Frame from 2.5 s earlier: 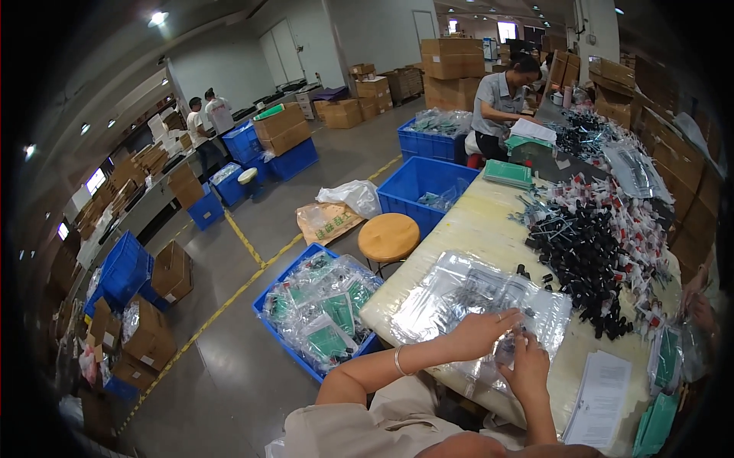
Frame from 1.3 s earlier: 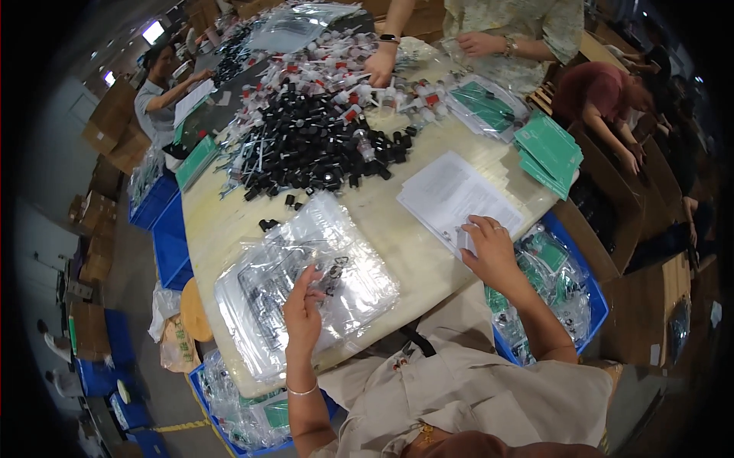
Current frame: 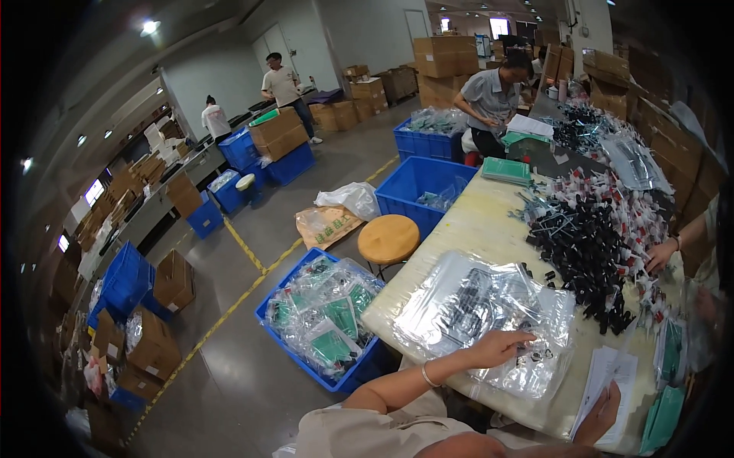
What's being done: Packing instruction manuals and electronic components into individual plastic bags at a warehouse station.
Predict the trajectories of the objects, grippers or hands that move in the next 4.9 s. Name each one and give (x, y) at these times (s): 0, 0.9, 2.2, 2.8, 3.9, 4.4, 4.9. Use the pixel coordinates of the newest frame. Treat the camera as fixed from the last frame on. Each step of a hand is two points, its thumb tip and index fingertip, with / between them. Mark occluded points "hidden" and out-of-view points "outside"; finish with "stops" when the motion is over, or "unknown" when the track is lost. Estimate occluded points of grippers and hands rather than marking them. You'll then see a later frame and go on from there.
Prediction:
white printed instruction sheet: (602, 392) (531, 314) (509, 308) stops
left hand: (516, 348)/(532, 337) (512, 317)/(516, 312) (501, 314)/(504, 311) (499, 320)/(501, 316) (497, 323)/(499, 323) (498, 319)/(501, 319) (500, 319)/(502, 315)
right hand: (605, 397)/(610, 386) (480, 371)/(483, 352) (407, 429)/(399, 432) (430, 441)/(413, 423) (407, 431)/(413, 418) (407, 430)/(418, 419) (407, 435)/(390, 411)

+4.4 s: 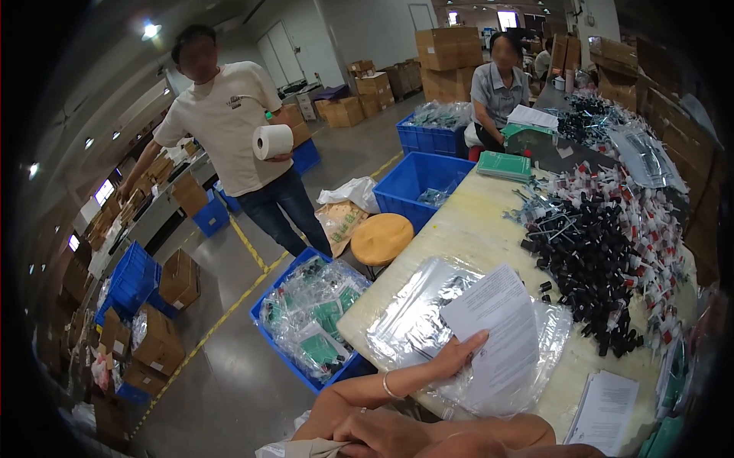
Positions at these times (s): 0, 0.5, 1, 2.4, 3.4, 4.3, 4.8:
right hand: (330, 457)/(344, 448) outside/(323, 433) (339, 457)/(337, 435) (341, 432)/(329, 432) (338, 437)/(331, 431) stops

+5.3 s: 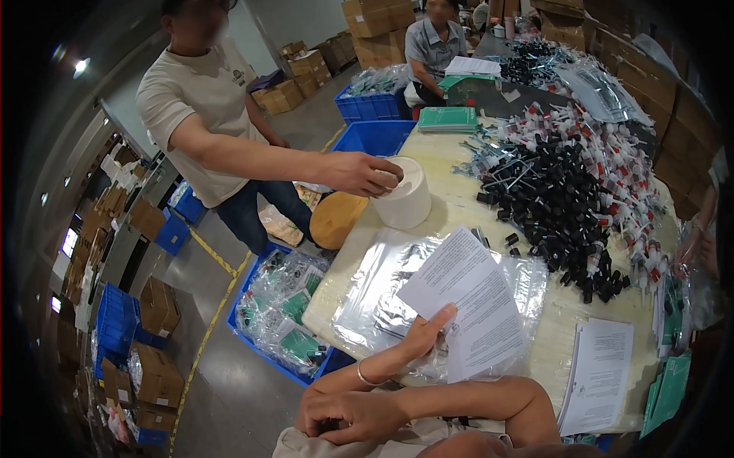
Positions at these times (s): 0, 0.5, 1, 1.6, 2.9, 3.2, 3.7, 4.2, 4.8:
right hand: (326, 444)/(320, 437) (325, 444)/(317, 437) (322, 442)/(316, 436) (320, 442)/(313, 436) (329, 446)/(320, 439) (330, 447)/(320, 438) (333, 445)/(323, 438) (322, 434)/(304, 440) (306, 442)/(300, 438)

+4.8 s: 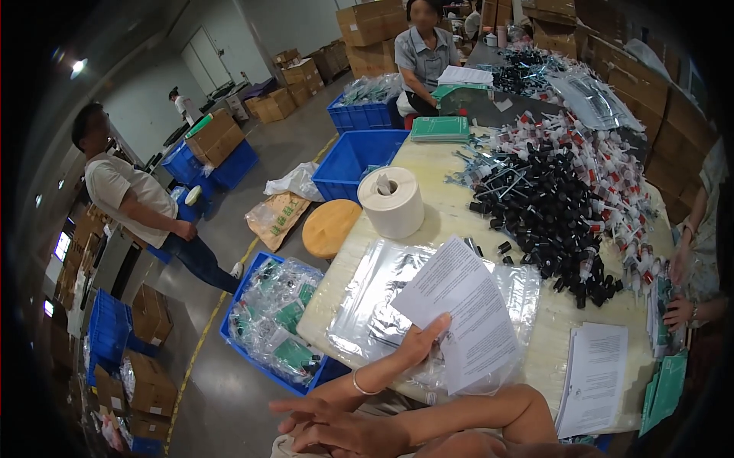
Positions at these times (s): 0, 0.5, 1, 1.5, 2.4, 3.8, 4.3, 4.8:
white printed instruction sheet: (459, 313) (461, 313) (468, 311) (468, 310) (468, 308) (467, 310) (485, 307) (481, 314)
clear plastic bag with small parts: (467, 340) (469, 340) (478, 338) (477, 338) (475, 337) (469, 340) (488, 332) (485, 340)
right hand: (305, 451)/(300, 448) outside/(302, 453) (307, 453)/(298, 448) (309, 451)/(295, 449) outside/(289, 450) (398, 187)/(392, 183) (418, 230)/(405, 215) (434, 373)/(422, 352)

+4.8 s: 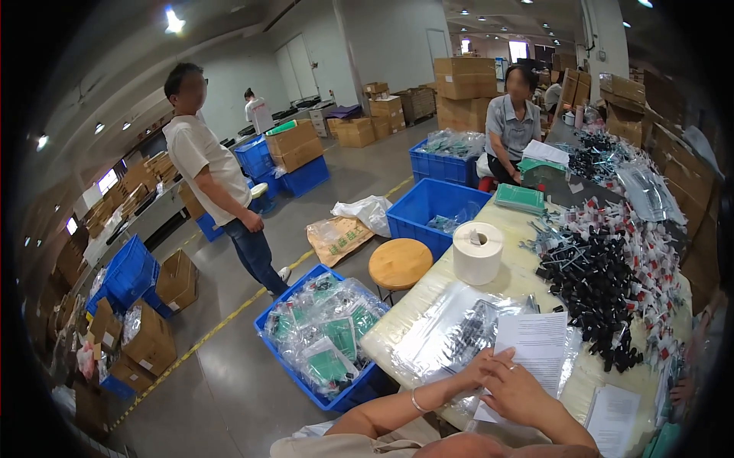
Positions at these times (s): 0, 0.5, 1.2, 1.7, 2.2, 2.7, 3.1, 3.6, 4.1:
clear plastic bag with small parts: (528, 384) (528, 380) (511, 382) (517, 378) (522, 370) (525, 373) (530, 373) (524, 376) (525, 380)
left hand: (510, 354)/(514, 360) (513, 351)/(519, 357) (505, 354)/(509, 360) (507, 368)/(509, 359) (504, 359)/(507, 347) (507, 359)/(509, 347) (507, 358)/(511, 340) (515, 358)/(515, 350) (517, 363)/(518, 354)
right hand: (485, 401)/(481, 380) (491, 408)/(487, 391) (549, 404)/(558, 391) (536, 426)/(535, 424) outside outside outside (411, 434)/(425, 420) (407, 451)/(411, 451)

